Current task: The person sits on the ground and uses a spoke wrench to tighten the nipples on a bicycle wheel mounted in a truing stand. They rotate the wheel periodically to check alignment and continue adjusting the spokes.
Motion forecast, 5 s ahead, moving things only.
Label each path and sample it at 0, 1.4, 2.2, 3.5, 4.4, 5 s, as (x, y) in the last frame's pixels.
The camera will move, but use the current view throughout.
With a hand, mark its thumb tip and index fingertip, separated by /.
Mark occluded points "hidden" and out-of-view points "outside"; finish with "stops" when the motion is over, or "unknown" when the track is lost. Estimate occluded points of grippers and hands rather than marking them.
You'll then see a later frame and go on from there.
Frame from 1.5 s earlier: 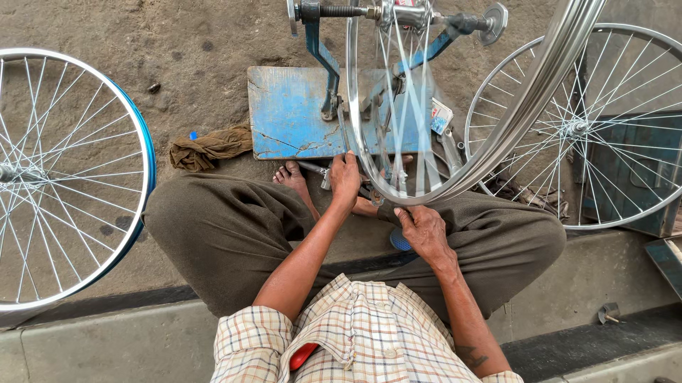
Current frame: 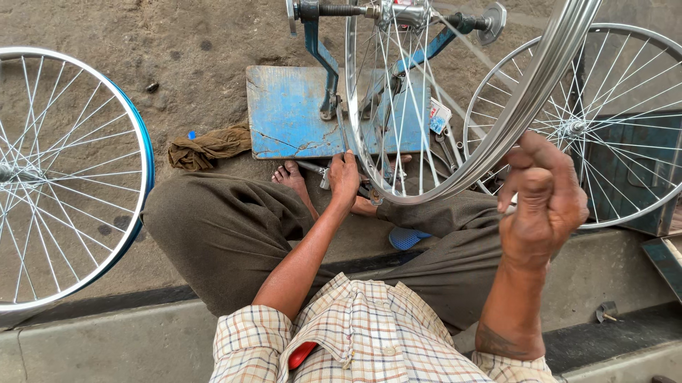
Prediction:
small round metal spoke wrench: (513, 202) (407, 186) hidden (458, 210) hidden hidden
right hand: (537, 183)/(522, 154) (402, 166)/(397, 162) (398, 146)/(387, 145) (467, 172)/(449, 159) (407, 201)/(410, 186) (396, 200)/(397, 188)

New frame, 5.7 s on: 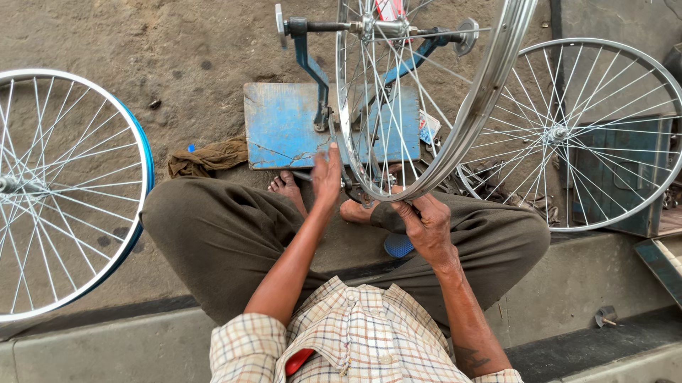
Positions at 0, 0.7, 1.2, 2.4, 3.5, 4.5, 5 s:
silver spoked bicycle wheel: (407, 51) (404, 51) (403, 52) (407, 47) (405, 34) (393, 36) (387, 48)
small round metal spoke wrench: hidden hidden (378, 159) (377, 175) (383, 168) hidden hidden
left hand: (333, 144)/(327, 152) (379, 137)/(373, 126) (380, 140)/(376, 129) (379, 166)/(380, 164) (379, 166)/(375, 155) (378, 164)/(372, 156) (368, 149)/(362, 137)
right hand: (393, 202)/(393, 189) (409, 188)/(410, 174) (385, 162)/(386, 149) (378, 175)/(378, 166) (390, 178)/(387, 169) (383, 169)/(376, 175) (381, 174)/(374, 179)

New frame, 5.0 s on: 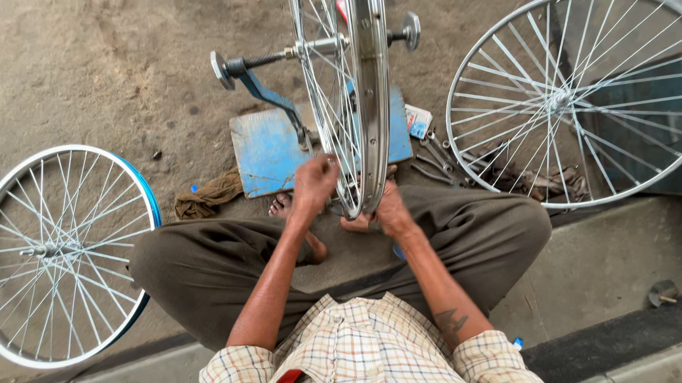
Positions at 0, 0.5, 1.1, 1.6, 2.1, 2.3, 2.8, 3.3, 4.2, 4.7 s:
silver spoked bicycle wheel: (337, 59) (333, 84) (310, 95) (353, 81) (357, 84) (356, 82) (333, 92) (327, 89) (335, 94) (305, 98)
small round metal spoke wrench: hidden (393, 175) (390, 199) hidden hidden hidden hidden hidden (367, 207) hidden
left hand: (340, 163)/(336, 151) (354, 152)/(324, 100) (281, 222)/(277, 204) (300, 182)/(296, 171) (299, 194)/(291, 190) (301, 190)/(294, 183) (285, 173)/(282, 158) (383, 172)/(315, 114) (346, 159)/(310, 113) (344, 229)/(344, 197)
right hand: (361, 185)/(356, 190) (397, 176)/(393, 169) (397, 184)/(388, 186) (372, 195)/(367, 184) (372, 192)/(365, 188) (371, 190)/(363, 187) (374, 192)/(370, 191) (377, 195)/(370, 195) (365, 199)/(360, 192) (365, 198)/(359, 192)

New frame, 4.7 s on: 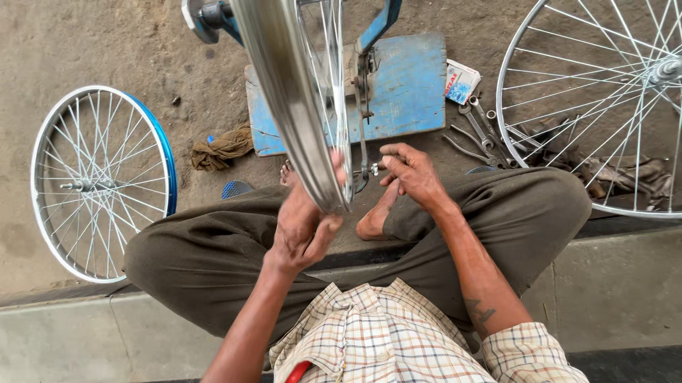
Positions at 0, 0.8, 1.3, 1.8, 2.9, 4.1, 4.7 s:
silver spoked bicycle wheel: (293, 43) (324, 43) (313, 46) (308, 45) (304, 48) (364, 39) (399, 33)
small round metal spoke wrench: hidden hidden hidden hidden hidden (398, 160) (382, 157)
left hand: (336, 209)/(341, 171) (295, 154)/(304, 117) (286, 155)/(288, 111) (353, 190)/(304, 106) (322, 147)/(280, 96) (313, 109)/(318, 93) (340, 102)/(343, 84)
right hand: (387, 159)/(383, 149) (386, 159)/(381, 150) (389, 159)/(384, 157) (389, 161)/(382, 152) (398, 149)/(392, 144) (406, 159)/(406, 141) (383, 158)/(383, 140)

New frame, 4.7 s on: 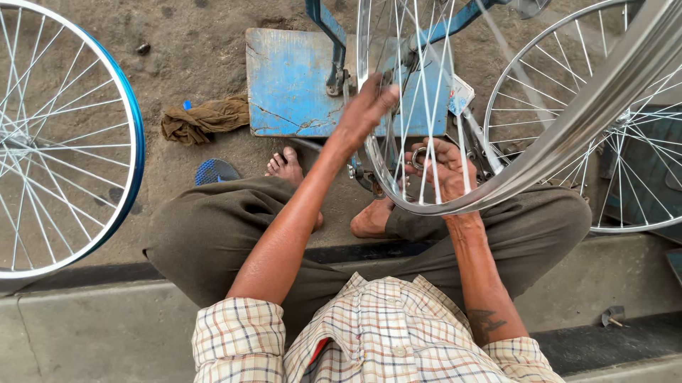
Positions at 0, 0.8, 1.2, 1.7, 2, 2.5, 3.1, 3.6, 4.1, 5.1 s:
silver spoked bicycle wheel: (464, 43) (466, 40) (454, 37) (456, 39) (459, 42) (462, 48) (461, 37) (467, 36) (473, 31) (467, 28)
small round metal spoke wrench: (422, 159) (439, 142) (441, 142) hidden hidden hidden hidden hidden hidden (491, 206)
left hand: (394, 96)/(374, 75) (404, 89)/(379, 83) (396, 79)/(370, 67) (391, 92)/(376, 91) (378, 74)/(365, 74) (385, 80)/(377, 83) (376, 90)/(380, 100) (361, 75)/(373, 89) (381, 82)/(387, 97) (373, 73)/(382, 86)
right hand: (426, 160)/(424, 142) (447, 147)/(448, 124) (446, 148)/(449, 124) (516, 167)/(498, 172) (484, 162)/(477, 151) (457, 166)/(450, 153) (464, 190)/(461, 173) (412, 183)/(410, 166) (409, 186)/(404, 170) (453, 191)/(472, 163)

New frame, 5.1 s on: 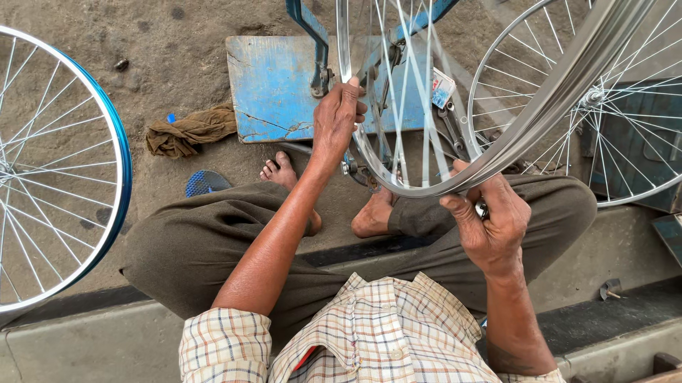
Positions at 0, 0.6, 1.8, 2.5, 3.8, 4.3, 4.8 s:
silver spoked bicycle wheel: (442, 37) (439, 21) (428, 1) (430, 7) outside outside outside
small round metal spoke wrench: (481, 209) hidden (412, 154) (391, 134) (392, 147) stops
left hand: (354, 85)/(364, 97) (384, 100)/(383, 103) (388, 98)/(370, 81) (389, 96)/(370, 81) (389, 136)/(378, 130) (383, 140)/(370, 132) (380, 134)/(377, 125)
right hand: (443, 196)/(458, 167) (443, 186)/(436, 177) (418, 155)/(418, 136) (400, 143)/(400, 116) (392, 154)/(388, 133) (388, 159)/(386, 142) (394, 140)/(381, 137)

